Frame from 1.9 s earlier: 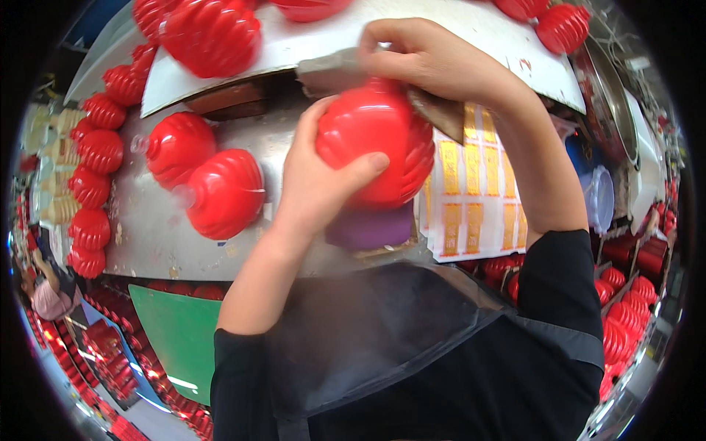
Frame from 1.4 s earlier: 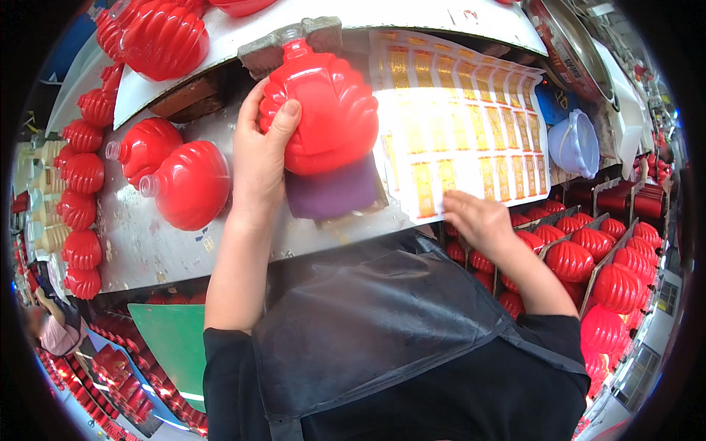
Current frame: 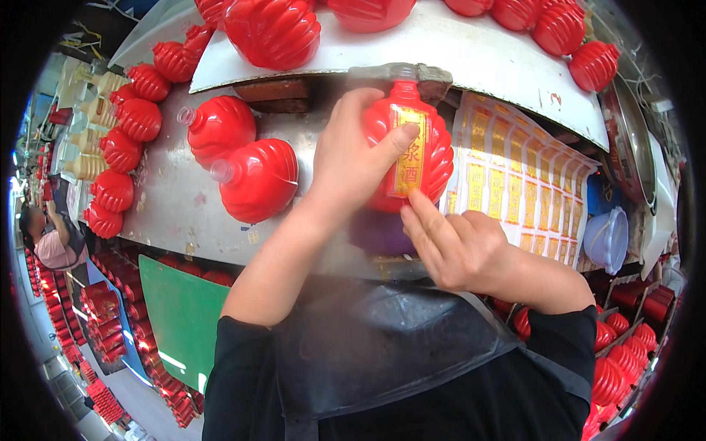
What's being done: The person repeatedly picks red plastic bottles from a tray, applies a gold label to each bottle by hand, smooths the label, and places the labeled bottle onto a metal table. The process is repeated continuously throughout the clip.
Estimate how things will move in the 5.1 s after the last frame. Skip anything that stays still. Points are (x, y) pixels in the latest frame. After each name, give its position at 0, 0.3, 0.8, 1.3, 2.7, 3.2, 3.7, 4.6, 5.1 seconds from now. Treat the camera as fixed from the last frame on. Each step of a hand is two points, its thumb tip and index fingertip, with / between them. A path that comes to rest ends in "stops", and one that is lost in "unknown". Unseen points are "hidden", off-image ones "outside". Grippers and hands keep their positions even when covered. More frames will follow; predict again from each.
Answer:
flat brown scraper: hidden (474, 186) (467, 197) (461, 197) (457, 224) (459, 223) (471, 214) (439, 122) (401, 219)
left hand: (409, 129)/(373, 99) (396, 175)/(357, 108) (413, 182)/(356, 109) (419, 190)/(368, 111) (403, 163)/(414, 117) (412, 169)/(395, 100) (417, 171)/(380, 87) (412, 175)/(404, 112) (387, 149)/(381, 102)
right hand: (429, 222)/(419, 204) (442, 111)/(437, 112) (434, 138)/(425, 106) (426, 149)/(412, 109) (423, 170)/(433, 106) (424, 165)/(431, 106) (440, 144)/(434, 97) (444, 119)/(430, 90) (428, 233)/(417, 230)

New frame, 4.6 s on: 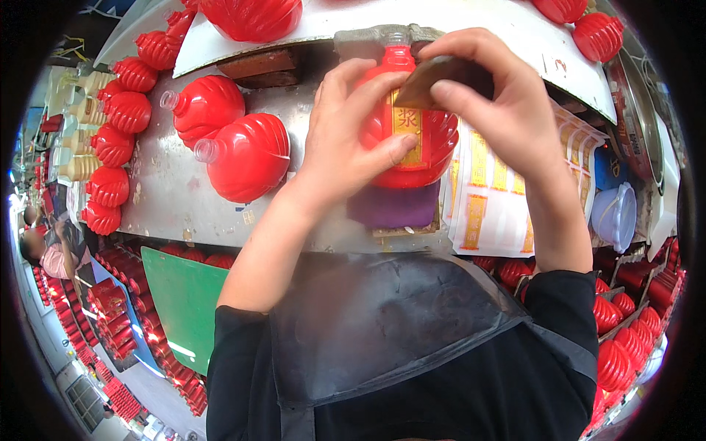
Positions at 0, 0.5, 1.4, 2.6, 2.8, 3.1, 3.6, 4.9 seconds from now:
red ribbed plastic bottle: (407, 125) (406, 117) (403, 124) (405, 120) (405, 116) (406, 126) (409, 146) (394, 126)
flat brown scraper: (436, 83) (400, 190) (417, 123) (388, 198) (382, 162) (413, 176) (425, 95) (418, 136)
gold label with red characters: (408, 123) (408, 117) (408, 117) (409, 118) (409, 114) (410, 123) (416, 163) (407, 131)
left hand: (410, 142)/(397, 76) (381, 115)/(372, 67) (403, 146)/(360, 74) (388, 59)/(382, 62) (397, 62)/(383, 60) (391, 67)/(382, 67) (379, 100)/(374, 81) (358, 70)/(352, 54)
right hand: (441, 79)/(424, 50) (429, 205)/(417, 201) (416, 117)/(411, 82) (417, 208)/(399, 203) (402, 195)/(380, 186) (430, 197)/(418, 198) (443, 101)/(440, 66) (433, 139)/(425, 115)

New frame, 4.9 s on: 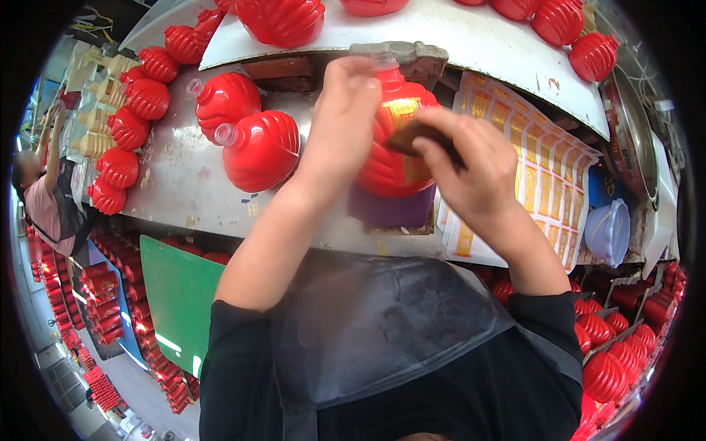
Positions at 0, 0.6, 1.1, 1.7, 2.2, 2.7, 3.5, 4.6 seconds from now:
red ribbed plastic bottle: (397, 135) (394, 132) (405, 149) (334, 186) (156, 298) (159, 286) stops
red ribbed plastic bottle: (260, 150) (260, 150) (260, 150) (260, 150) (260, 150) (267, 154) (640, 129) (654, 138)
flat brown scraper: (417, 139) (404, 149) (445, 131) (491, 95) (422, 98) (310, 160) hidden hidden
gold label with red characters: (408, 137) (401, 126) (419, 161) (315, 225) hidden hidden hidden hidden
left hand: (368, 79)/(365, 65) (360, 77)/(353, 58) (404, 93)/(398, 84) (266, 195)/(259, 197) (143, 294)/(146, 300) (145, 287)/(147, 293) (115, 236)/(115, 235) (305, 152)/(310, 140)
right hand: (430, 143)/(424, 120) (424, 175)/(414, 160) (453, 116)/(458, 92) (501, 76)/(493, 55) (388, 60)/(393, 82) (257, 126)/(275, 108) (656, 143)/(652, 143) unknown

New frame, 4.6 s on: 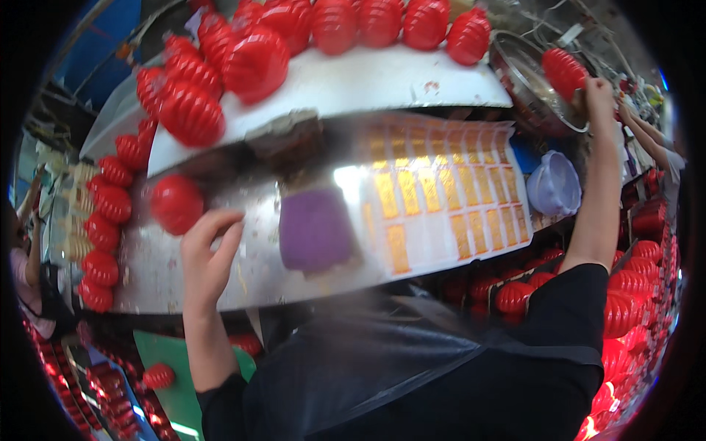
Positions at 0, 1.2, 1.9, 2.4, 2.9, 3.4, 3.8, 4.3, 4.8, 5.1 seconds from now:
red ribbed plastic bottle: (565, 74) (310, 188) (315, 187) stops
flat brown scraper: hidden hidden hidden (361, 202) (380, 204) (374, 218) (377, 211) (382, 199) (363, 200) (367, 199)
gold label with red characters: (398, 248) (411, 259) (307, 186) (309, 190) (310, 185) (309, 186) (308, 185) (306, 185) (309, 187) (313, 190)
left hand: (235, 228)/(237, 218) (300, 186)/(271, 153) (306, 170)/(282, 150) (313, 203)/(288, 156) (307, 198)/(295, 157) (310, 198)/(307, 161) (297, 190)/(279, 149) (316, 199)/(282, 152) (319, 204)/(283, 153) (321, 209)/(296, 161)
right hand: (587, 74)/(589, 79) (418, 279)/(414, 266) (338, 204)/(316, 195) (326, 180)/(309, 156) (326, 181)/(312, 147) (323, 201)/(312, 144) (324, 190)/(312, 146) (326, 159)/(311, 135) (318, 178)/(299, 154) (318, 184)/(302, 152)

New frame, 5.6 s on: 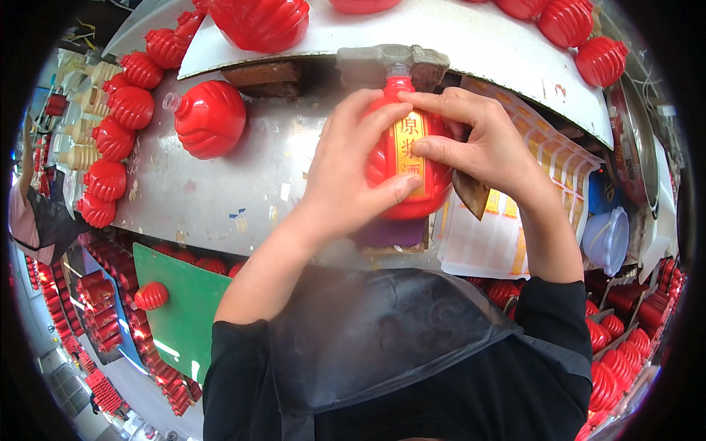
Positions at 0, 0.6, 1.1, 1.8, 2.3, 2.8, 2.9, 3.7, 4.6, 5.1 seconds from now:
red ribbed plastic bottle: (405, 155) (406, 147) (404, 142) (406, 153) (401, 155) (402, 148) (403, 160) (412, 174) (432, 167) (168, 337)
flat brown scraper: (470, 193) (440, 118) (421, 172) (410, 70) (389, 150) (395, 223) (426, 166) (439, 124) (500, 180) (434, 107)
gold label with red characters: (410, 153) (407, 149) (407, 144) (410, 150) (411, 149) (408, 149) (415, 172) (423, 199) (216, 295) (173, 314)
left hand: (411, 181)/(401, 107) (396, 152)/(383, 94) (380, 137)/(381, 91) (397, 166)/(356, 85) (358, 123)/(365, 83) (366, 103)/(377, 96) (374, 122)/(382, 103) (418, 150)/(391, 102) (429, 164)/(413, 148) (157, 322)/(160, 326)
right hand: (421, 145)/(408, 96) (441, 129)/(427, 114) (440, 194)/(435, 193) (413, 72)/(397, 43) (421, 169)/(407, 159) (420, 225)/(410, 221) (435, 176)/(430, 148) (449, 132)/(446, 102) (505, 174)/(509, 155) (426, 56)/(407, 69)

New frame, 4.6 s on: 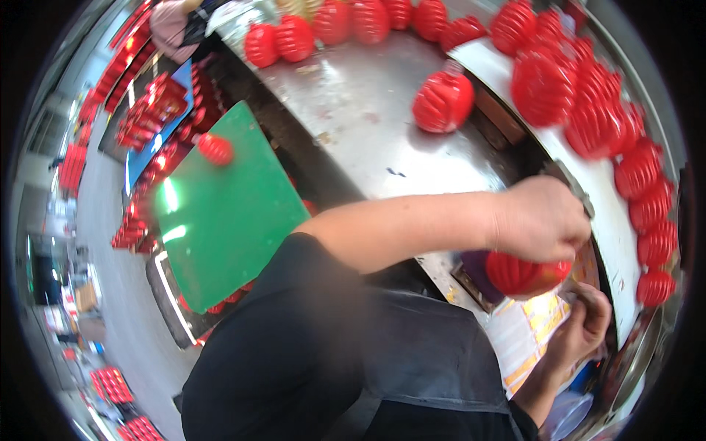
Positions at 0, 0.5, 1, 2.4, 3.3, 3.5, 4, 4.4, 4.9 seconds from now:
red ribbed plastic bottle: (527, 268) (241, 186) (192, 179) hidden (200, 179) stops
red ribbed plastic bottle: (443, 100) (443, 100) (442, 102) hidden (639, 349) (638, 361) (641, 325) (520, 238) (524, 231)
red ribbed plastic bottle: (261, 45) (261, 45) (261, 45) (260, 51) (363, 110) (409, 130) (447, 141) stops
red ribbed plastic bottle: (293, 37) (293, 37) (293, 37) (294, 43) (418, 112) (462, 133) (487, 144) stops
flat brown scraper: (574, 298) (571, 233) hidden hidden hidden hidden hidden (563, 286) hidden
gold label with red characters: (335, 205) (252, 177) hidden hidden hidden hidden hidden hidden hidden
left hand: (564, 256)/(562, 242) (227, 167)/(224, 173) (180, 175)/(176, 182) (265, 10)/(259, 11) (420, 73)/(408, 65) (467, 96)/(457, 86) (482, 113)/(489, 98) (533, 256)/(554, 209) (536, 220)/(536, 185)
right hand: (577, 297)/(589, 286) (590, 205)/(577, 202) (449, 76)/(468, 60) (630, 332)/(630, 329) (644, 356)/(643, 354) unknown

